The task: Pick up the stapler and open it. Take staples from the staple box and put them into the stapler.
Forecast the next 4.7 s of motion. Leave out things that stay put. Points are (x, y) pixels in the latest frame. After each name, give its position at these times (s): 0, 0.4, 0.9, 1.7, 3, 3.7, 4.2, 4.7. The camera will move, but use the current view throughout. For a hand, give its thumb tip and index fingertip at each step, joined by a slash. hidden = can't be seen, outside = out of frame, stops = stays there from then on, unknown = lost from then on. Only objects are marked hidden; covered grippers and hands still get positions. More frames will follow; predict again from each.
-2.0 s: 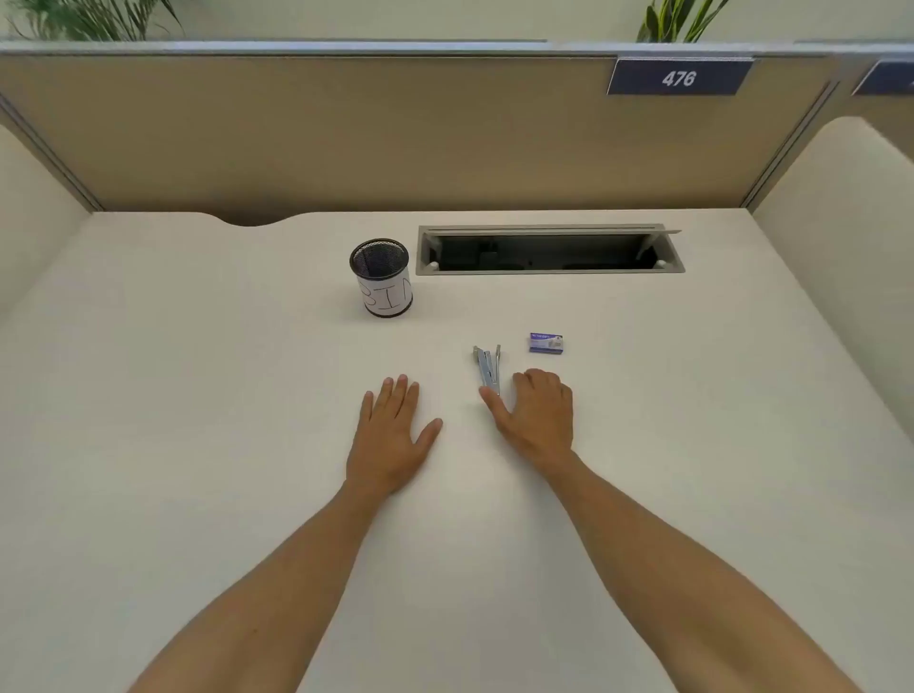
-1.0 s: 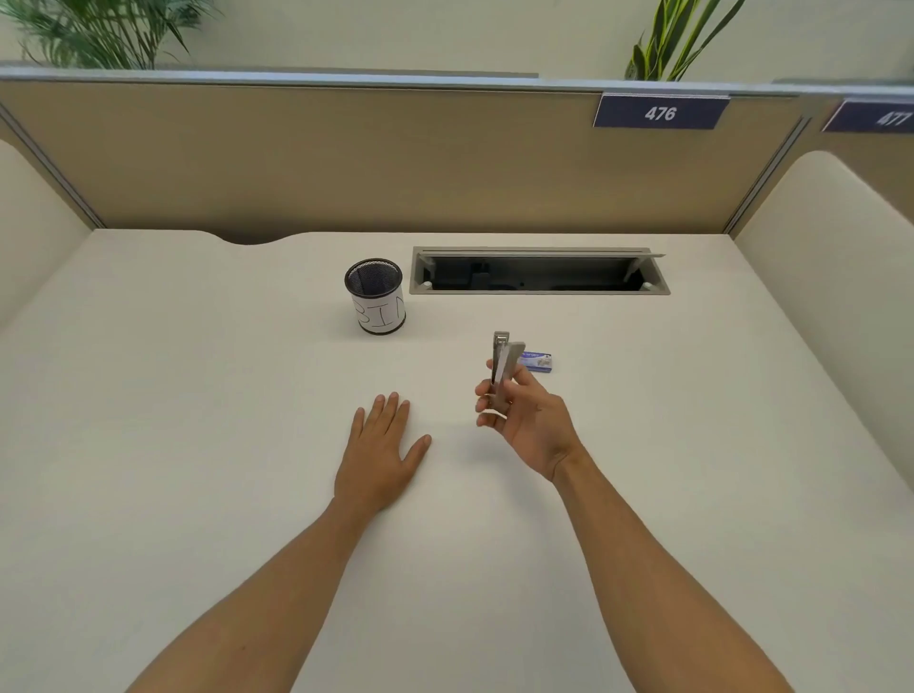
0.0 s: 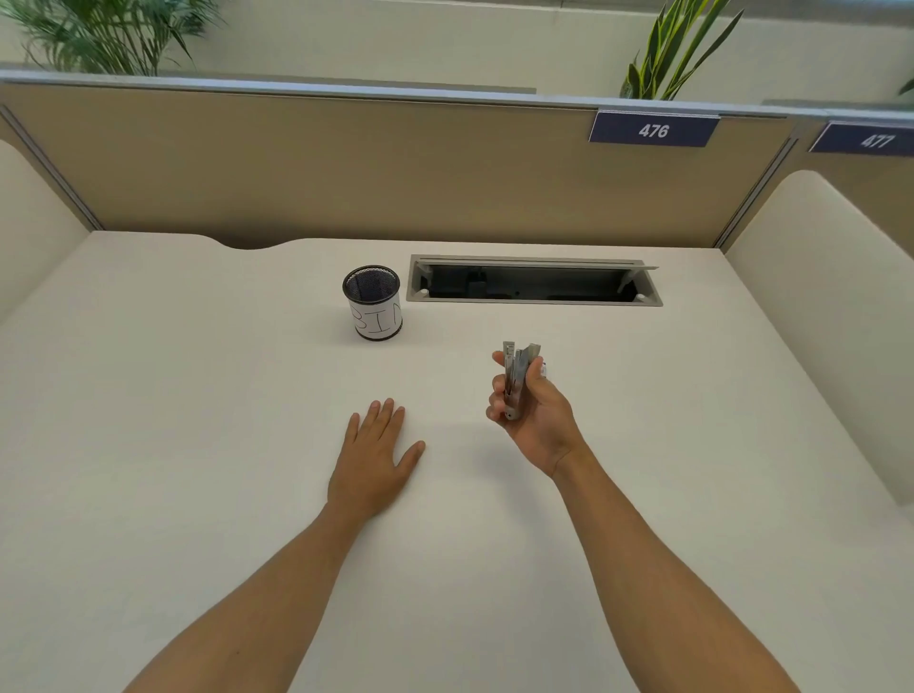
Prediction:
silver metal stapler: (516, 379) (503, 384) (511, 386) (483, 405) (484, 428) (491, 418) (493, 424) (495, 427)
left hand: (416, 442)/(397, 405) (416, 442)/(397, 406) (416, 443)/(397, 406) (474, 383)/(487, 400) (456, 351)/(488, 362) (483, 371)/(488, 349) (484, 390)/(490, 379) (487, 410)/(488, 384)
right hand: (532, 356)/(493, 360) (488, 385)/(506, 378) (498, 386)/(513, 396) (489, 379)/(479, 389) (483, 393)/(458, 410) (495, 387)/(469, 397) (492, 396)/(473, 399) (494, 400)/(478, 404)

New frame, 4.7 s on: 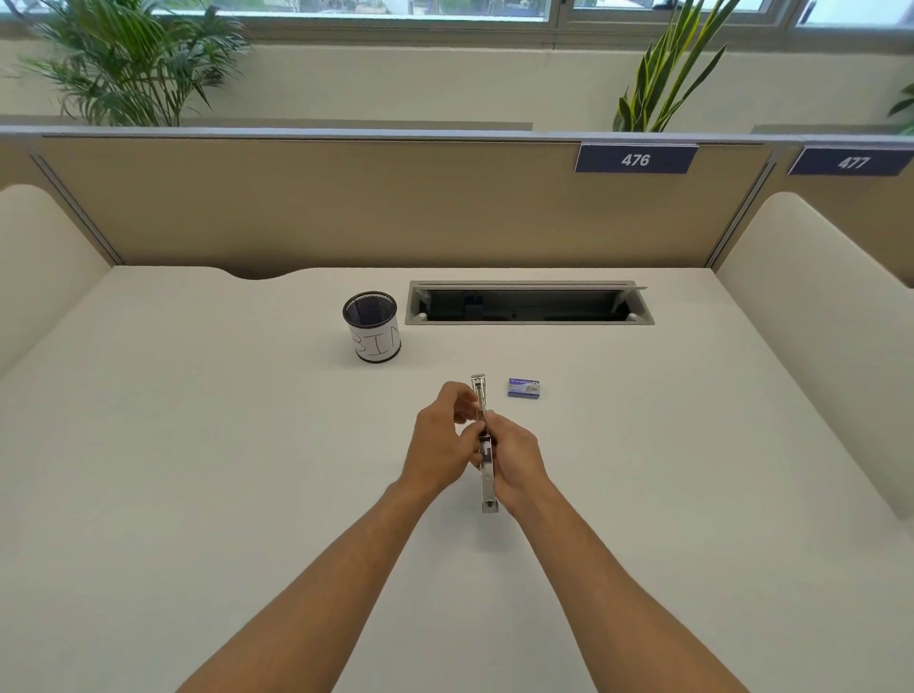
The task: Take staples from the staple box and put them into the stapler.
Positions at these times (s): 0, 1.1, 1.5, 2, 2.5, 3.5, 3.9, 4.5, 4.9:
left hand: (478, 426)/(477, 401) (472, 391)/(473, 374) (473, 390)/(470, 372) (470, 391)/(466, 371) (476, 403)/(475, 395) (473, 413)/(475, 411) (470, 418)/(474, 416) (461, 406)/(462, 415) (424, 364)/(431, 367)

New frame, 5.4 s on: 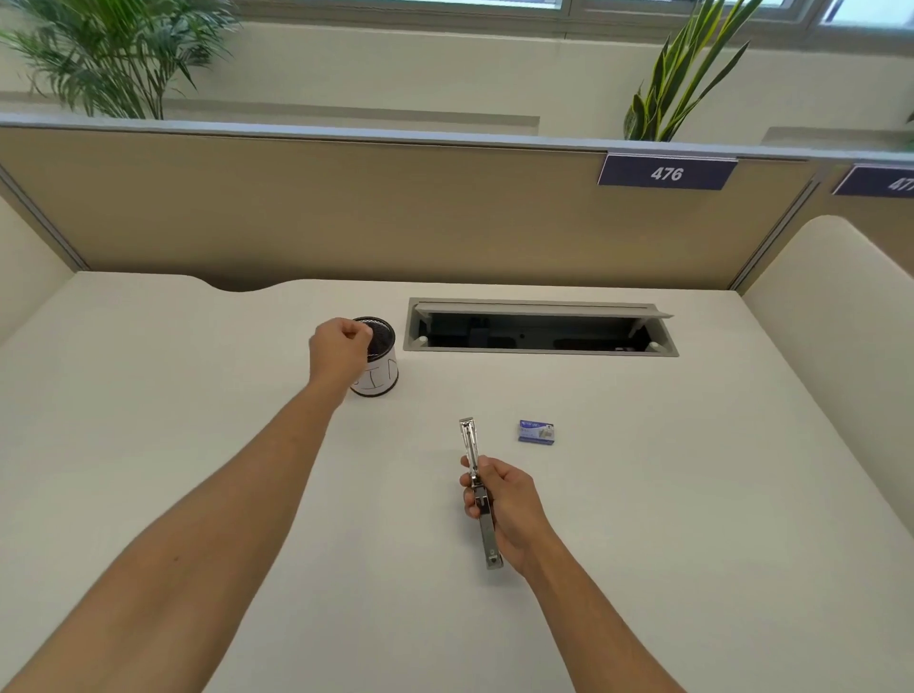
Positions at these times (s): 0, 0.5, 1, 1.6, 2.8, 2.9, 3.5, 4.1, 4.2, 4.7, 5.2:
small blue staple box: (536, 432) (536, 432) (536, 432) (536, 432) (499, 449) (499, 449) (510, 448) (522, 447) (523, 447) (522, 454) (522, 460)
left hand: (365, 329)/(369, 332) (414, 361)/(411, 362) (478, 479)/(483, 472) (473, 494)/(479, 484) (491, 469)/(491, 439) (494, 471)/(495, 443) (500, 471)/(497, 439) (498, 471)/(495, 441) (500, 468)/(495, 436) (494, 458)/(503, 456) (483, 467)/(502, 460)
right hand: (479, 460)/(458, 467) (481, 458)/(461, 463) (488, 470)/(467, 475) (539, 448)/(551, 414) (513, 448)/(520, 449) (512, 450)/(520, 452) (528, 450)/(518, 454) (520, 448)/(532, 444) (521, 451)/(534, 444) (514, 459)/(529, 454) (513, 464)/(523, 458)

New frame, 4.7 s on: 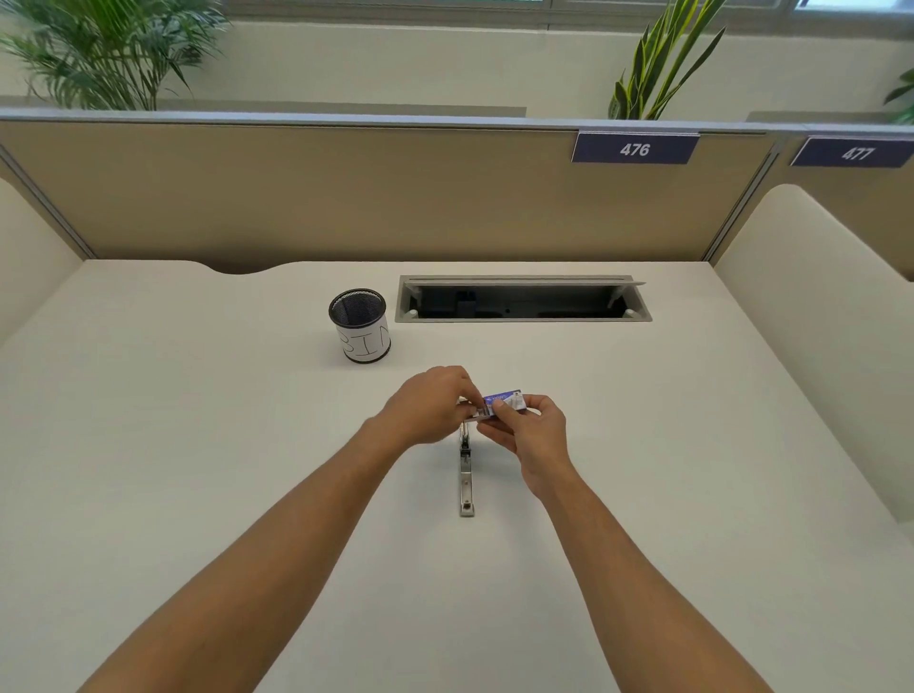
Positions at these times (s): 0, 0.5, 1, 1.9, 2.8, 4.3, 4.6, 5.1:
small blue staple box: (503, 403) (504, 408) (515, 412) (511, 416) (488, 416) (533, 366) stops
small strip of staples: hidden hidden (443, 403) hidden hidden (441, 433) (436, 418) (457, 400)
left hand: (476, 404)/(485, 403) (467, 413)/(484, 407) (440, 400)/(442, 400) (467, 413)/(470, 407) (477, 408)/(476, 406) (440, 434)/(442, 431) (431, 422)/(436, 418) (459, 407)/(455, 396)
right hand: (495, 404)/(508, 400) (493, 408)/(503, 404) (510, 411)/(522, 408) (508, 414)/(520, 410) (479, 430)/(472, 411) (533, 376)/(538, 358) (520, 379)/(531, 353) (467, 414)/(462, 403)

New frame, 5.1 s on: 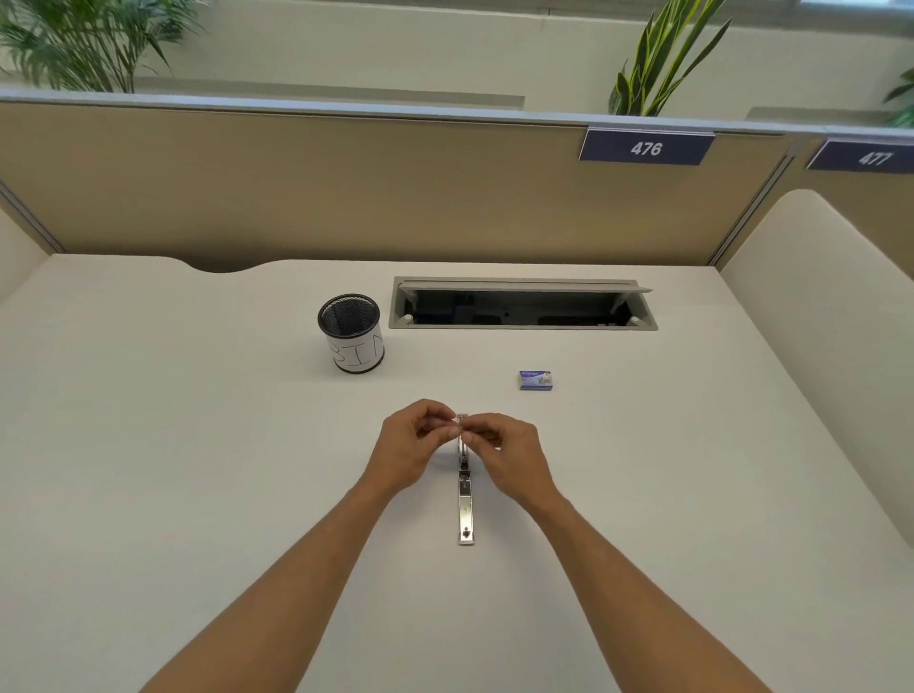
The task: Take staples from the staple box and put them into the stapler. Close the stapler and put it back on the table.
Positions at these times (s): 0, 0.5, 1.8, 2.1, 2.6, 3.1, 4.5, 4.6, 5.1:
silver metal stapler: (464, 479) (465, 478) (466, 450) (480, 448) (484, 444) (485, 461) (469, 454) (471, 456) (472, 447)
small strip of staples: (457, 420) (475, 442) hidden hidden hidden hidden hidden hidden hidden
left hand: (458, 428)/(455, 418) (453, 446)/(478, 423) (445, 451)/(448, 441) (450, 446)/(454, 435) (451, 446)/(456, 435) (447, 448)/(454, 437) (454, 429)/(458, 411) (462, 430)/(466, 413) (459, 418)/(475, 403)
right hand: (467, 435)/(462, 423) (482, 448)/(477, 442) (476, 452)/(468, 447) (469, 444)/(459, 443) (474, 451)/(473, 449) (475, 466)/(461, 434) (491, 441)/(494, 417) (486, 435)/(487, 421) (462, 446)/(462, 408)

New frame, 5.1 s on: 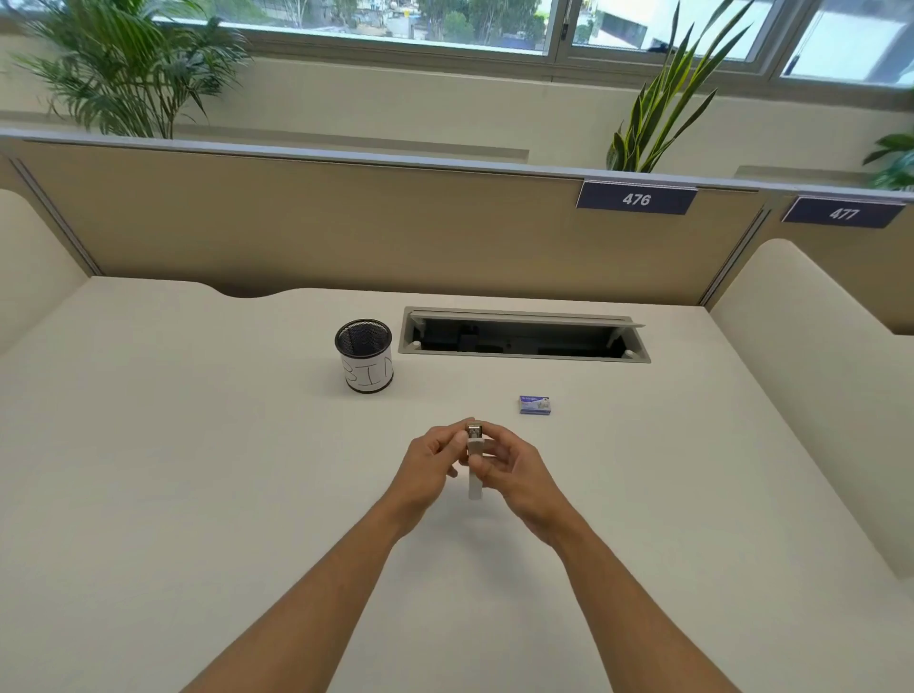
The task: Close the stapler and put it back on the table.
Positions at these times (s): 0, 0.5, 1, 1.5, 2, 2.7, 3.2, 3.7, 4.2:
left hand: (463, 431)/(478, 419) (475, 469)/(475, 431) (471, 475)/(472, 443) (473, 469)/(472, 435) (471, 467)/(470, 438) (470, 464)/(467, 437) (467, 467)/(466, 431) (455, 469)/(455, 458) (446, 462)/(445, 458)
right hand: (465, 456)/(466, 422) (470, 465)/(467, 436) (473, 465)/(467, 444) (477, 461)/(469, 436) (476, 460)/(470, 439) (477, 458)/(468, 440) (468, 461)/(463, 429) (461, 471)/(467, 448) (465, 473)/(467, 451)

